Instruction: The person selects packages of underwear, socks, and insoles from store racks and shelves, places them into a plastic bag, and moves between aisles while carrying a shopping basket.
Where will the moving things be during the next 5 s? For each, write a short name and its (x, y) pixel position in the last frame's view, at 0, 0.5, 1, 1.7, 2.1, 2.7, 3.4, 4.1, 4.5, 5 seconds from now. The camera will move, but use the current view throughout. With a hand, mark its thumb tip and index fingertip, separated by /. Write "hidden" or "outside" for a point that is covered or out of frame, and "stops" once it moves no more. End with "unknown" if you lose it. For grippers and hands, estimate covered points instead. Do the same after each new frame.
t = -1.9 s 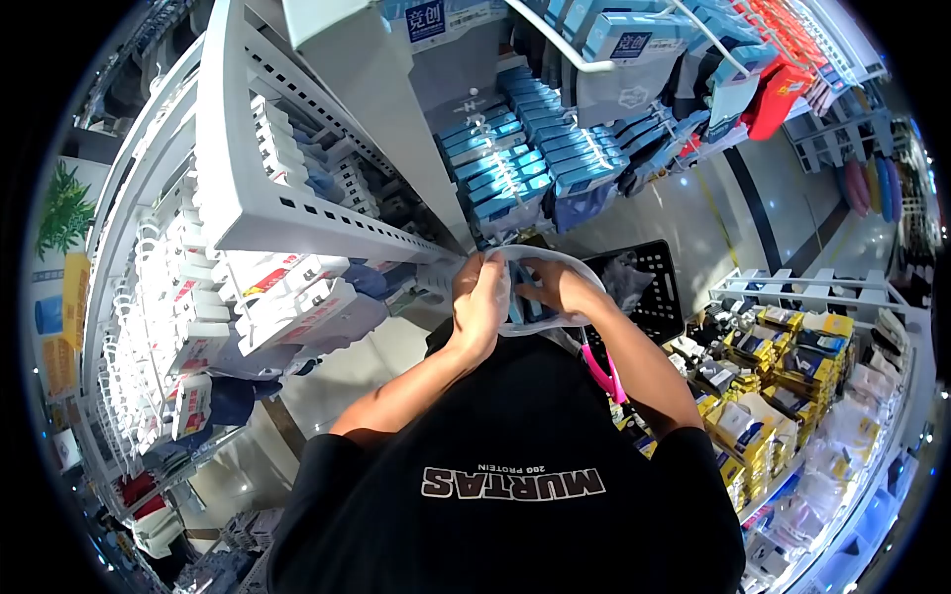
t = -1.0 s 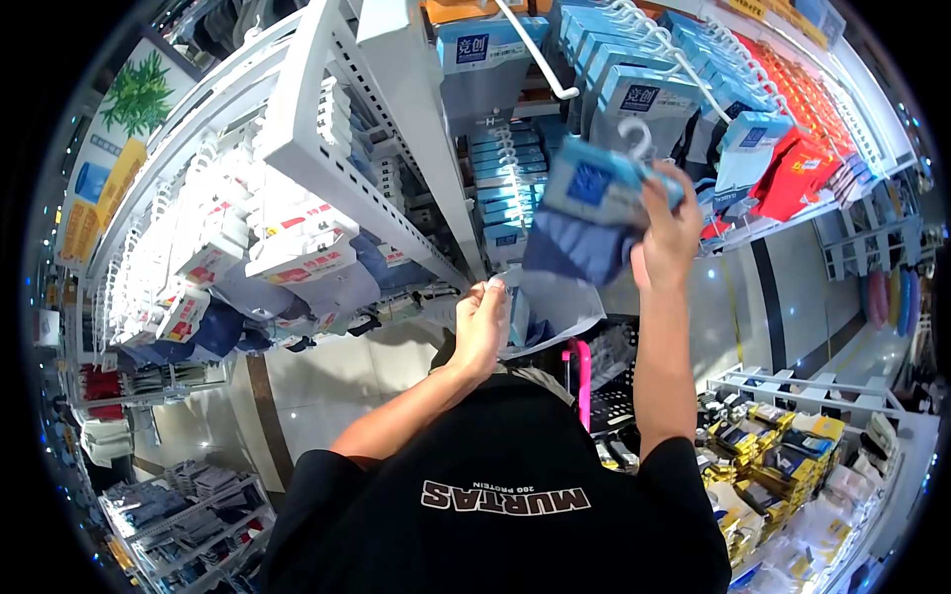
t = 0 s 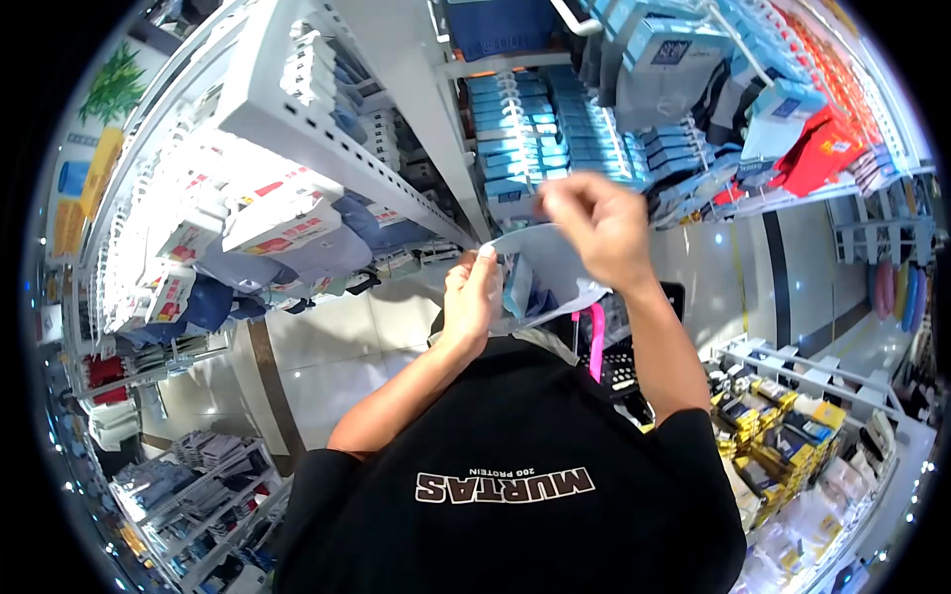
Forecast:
translucent white plastic bag: (542, 276) (542, 284) (556, 293) (527, 290) (523, 280) (532, 287) (515, 271) (500, 281) (526, 287) (508, 284)
navy underwear pack with blue header: (519, 287) (526, 277) (592, 193) (496, 28) (500, 53) (500, 53) (500, 53) hidden hidden hidden
pale pink underwear pack with blue header: hidden hidden (528, 293) (501, 301) (504, 291) (511, 292) (544, 55) (496, 41) stops
left hand: (488, 249)/(489, 274) (502, 247)/(503, 267) (499, 253)/(505, 279) (473, 262)/(478, 279) (477, 261)/(484, 268) (486, 255)/(494, 267) (458, 243)/(467, 262) (461, 247)/(472, 256) (487, 258)/(494, 257) (462, 251)/(474, 256)
right hand: (550, 201)/(544, 196) (532, 294)/(543, 269) (649, 172)/(653, 150) (525, 46)/(558, 12) (506, 291)/(503, 274) (524, 281)/(518, 274) (602, 33)/(600, 16) (505, 250)/(504, 243) (491, 292)/(486, 280) (568, 267)/(566, 243)

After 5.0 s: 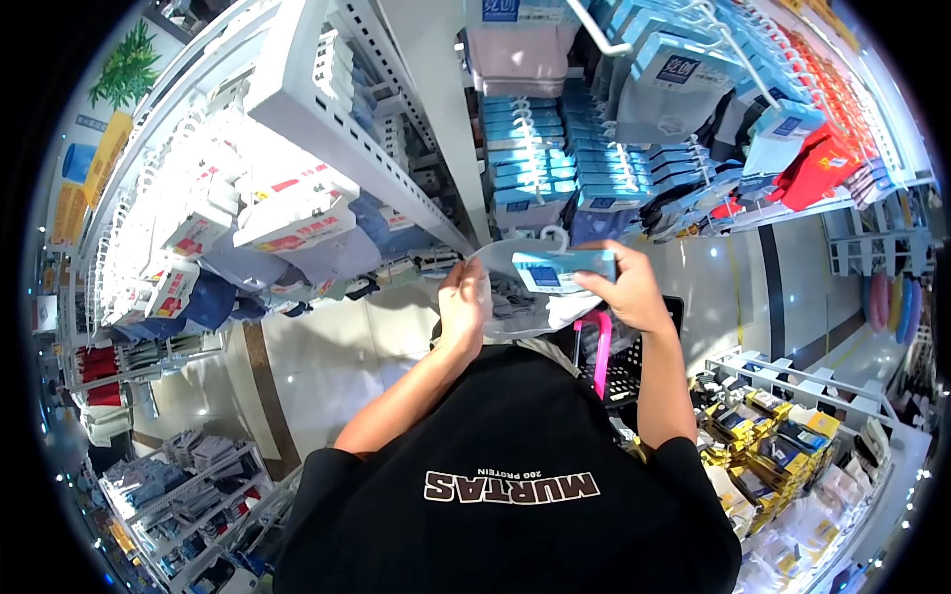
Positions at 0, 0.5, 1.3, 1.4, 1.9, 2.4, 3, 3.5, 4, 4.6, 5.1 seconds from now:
translucent white plastic bag: (517, 294) (533, 289) (534, 288) (529, 286) (559, 312) (532, 311) (540, 287) (560, 300) (537, 296) (549, 292) (551, 291)
light gray underwear pack with blue header: (565, 281) (535, 37) (512, 32) (525, 71) (525, 71) (525, 71) (525, 71) (525, 71) (525, 71) (525, 71) hidden
light gray underwear pack with blue header: hidden hidden hidden hidden hidden hidden (571, 291) (563, 292) (538, 278) (589, 180) (514, 42)
left hand: (473, 261)/(484, 266) (485, 260)/(491, 276) (483, 254)/(489, 272) (479, 259)/(485, 269) (541, 293)/(537, 308) (575, 314)/(565, 327) (520, 247)/(521, 272) (544, 267)/(541, 287) (514, 251)/(519, 268) (504, 254)/(507, 273) (507, 257)/(511, 272)
right hand: (578, 279)/(576, 255) (565, 14)/(564, 6) (536, 29)/(565, 21) (547, 86)/(603, 56) (488, 298)/(484, 292) (514, 310)/(511, 299) (563, 299)/(569, 290) (564, 290)/(575, 273) (551, 280)/(561, 266) (651, 165)/(653, 147) (556, 6)/(575, 7)

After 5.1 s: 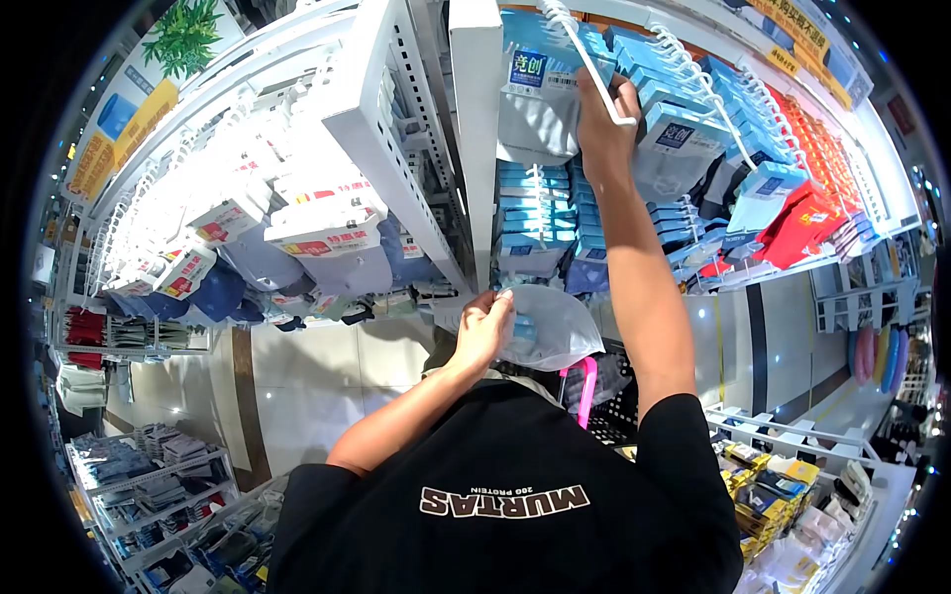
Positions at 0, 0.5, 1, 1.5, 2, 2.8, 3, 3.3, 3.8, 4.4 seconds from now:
translucent white plastic bag: (545, 328) (525, 329) (527, 339) (539, 347) (533, 347) (516, 337) (519, 327) (515, 324) (527, 334) (533, 375)
light gray underwear pack with blue header: (539, 101) (552, 136) stops
bunch of light gray underwear packs: hidden hidden hidden hidden (494, 335) (502, 327) (528, 319) (573, 320) (562, 358) (559, 335)
left hand: (509, 294)/(510, 308) (492, 286)/(495, 302) (498, 296)/(501, 308) (518, 302)/(518, 320) (502, 306)/(504, 324) (490, 309)/(491, 329) (488, 298)/(486, 311) (500, 288)/(498, 298) (552, 346)/(559, 331) (550, 328)/(552, 312)
right hand: (579, 73)/(594, 73) (540, 299)/(536, 295) (506, 317)/(494, 312) (503, 321)/(490, 317) (502, 329)/(496, 313) (517, 330)/(518, 327) (549, 318)/(552, 309) (610, 297)/(605, 296) (589, 295)/(583, 300) (592, 313)/(609, 301)

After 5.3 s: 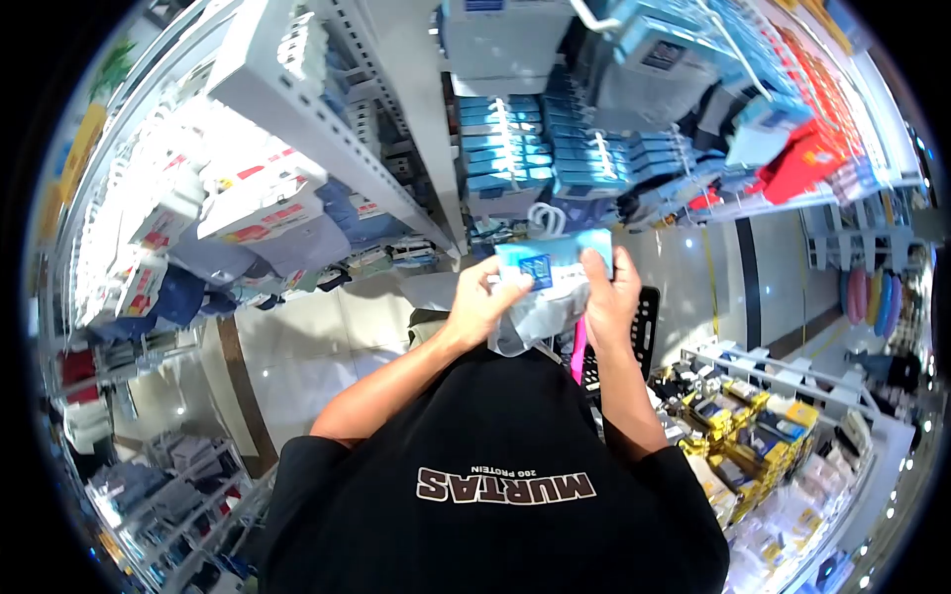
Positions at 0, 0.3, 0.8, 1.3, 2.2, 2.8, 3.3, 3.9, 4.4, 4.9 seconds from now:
translucent white plastic bag: (513, 339) (504, 336) (498, 312) (509, 313) (496, 294) (499, 306) (523, 321) (499, 303) (508, 308) (529, 314)
bunch of light gray underwear packs: (548, 284) (534, 278) (588, 86) (519, 43) (510, 80) (510, 80) (510, 80) (510, 80) (510, 80) hidden
light gray underwear pack with blue header: hidden hidden hidden hidden hidden hidden hidden (586, 262) (565, 79) (522, 68)
left hand: (525, 280)/(530, 268) (503, 270)/(509, 253) (491, 309)/(503, 258) (486, 297)/(496, 269) (472, 279)/(476, 249) (501, 298)/(503, 290) (529, 298)/(527, 289) (465, 264)/(462, 258) (475, 274)/(472, 266) (494, 271)/(495, 267)
right hand: (585, 252)/(587, 251) (566, 246)/(567, 219) (646, 65)/(652, 48) outside (486, 295)/(473, 279) (468, 294)/(465, 289) (487, 292)/(481, 289) (623, 264)/(625, 242) (620, 47)/(624, 34) (555, 70)/(603, 38)

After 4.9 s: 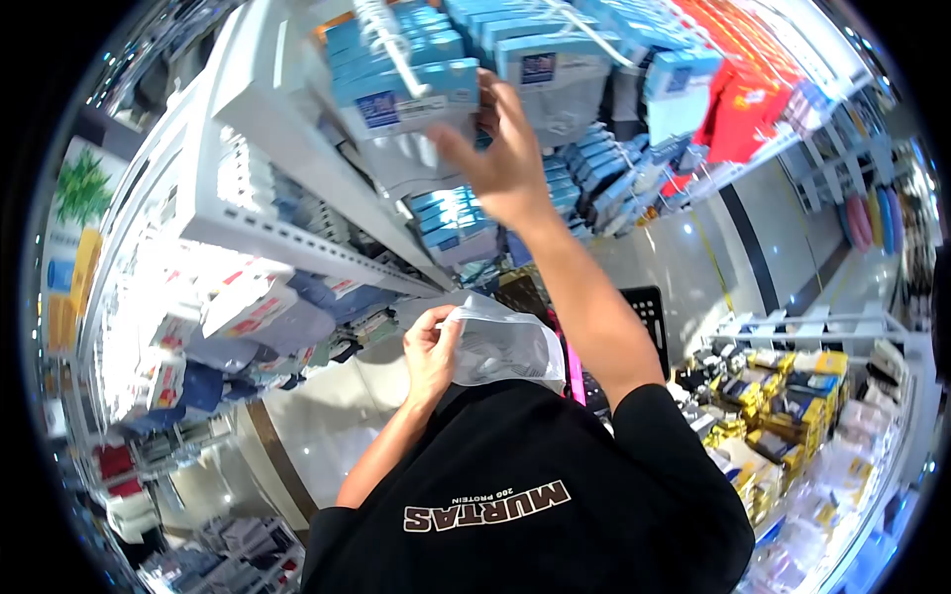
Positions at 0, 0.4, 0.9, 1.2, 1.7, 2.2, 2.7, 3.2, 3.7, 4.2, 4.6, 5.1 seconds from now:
translucent white plastic bag: (502, 346) (553, 356) (661, 387) (655, 383) (581, 364) (615, 345) (674, 263) stops
black shopping basket with pink handle: (621, 345) (621, 345) (621, 345) (621, 345) (653, 356) (687, 355) (740, 338) (775, 297) (803, 258) (827, 242) (834, 225) (833, 186)
left hand: (458, 316)/(460, 312) (526, 299)/(532, 293) (680, 388)/(700, 370) (595, 390)/(606, 366) (573, 379)/(581, 370) (601, 362)/(596, 357) (676, 354)/(673, 349) (732, 344)/(730, 336) (777, 289)/(772, 286) (799, 257)/(794, 254) (812, 242)/(808, 238) (825, 222)/(823, 218)
right hand: (427, 133)/(469, 81) (587, 360)/(603, 291) (725, 422)/(739, 401) (659, 401)/(666, 385) (604, 371)/(603, 365) (616, 366)/(612, 365) (679, 373)/(684, 373) (738, 355)/(741, 357) (779, 304)/(782, 305) (807, 268)/(807, 268) (816, 248)/(818, 248) (826, 226)/(829, 229)

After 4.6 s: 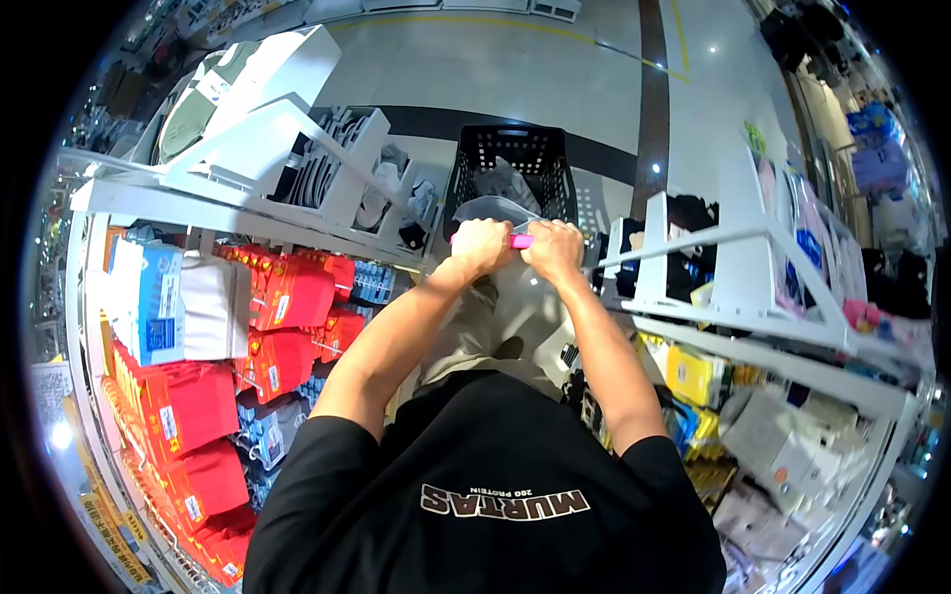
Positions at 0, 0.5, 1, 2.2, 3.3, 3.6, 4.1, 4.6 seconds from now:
black shopping basket with pink handle: (514, 181) (458, 66) (450, 10) outside (332, 55) (343, 72) (321, 17) outside
clear plastic bag of socks: (505, 183) (505, 183) (505, 183) (505, 183) (383, 116) (396, 127) (373, 93) (344, 18)
left hand: (512, 244)/(504, 240) (513, 161)/(509, 150) (503, 86)/(492, 85) (425, 31)/(417, 34) (409, 42)/(411, 54) (417, 45)/(420, 56) (401, 36)/(397, 50) (384, 30)/(384, 47)
right hand: (528, 243)/(534, 235) (528, 153)/(537, 149) (517, 80)/(524, 72) (438, 14)/(435, 11) (380, 104)/(372, 107) (388, 116)/(387, 117) (372, 86)/(374, 85) (316, 4)/(323, 4)

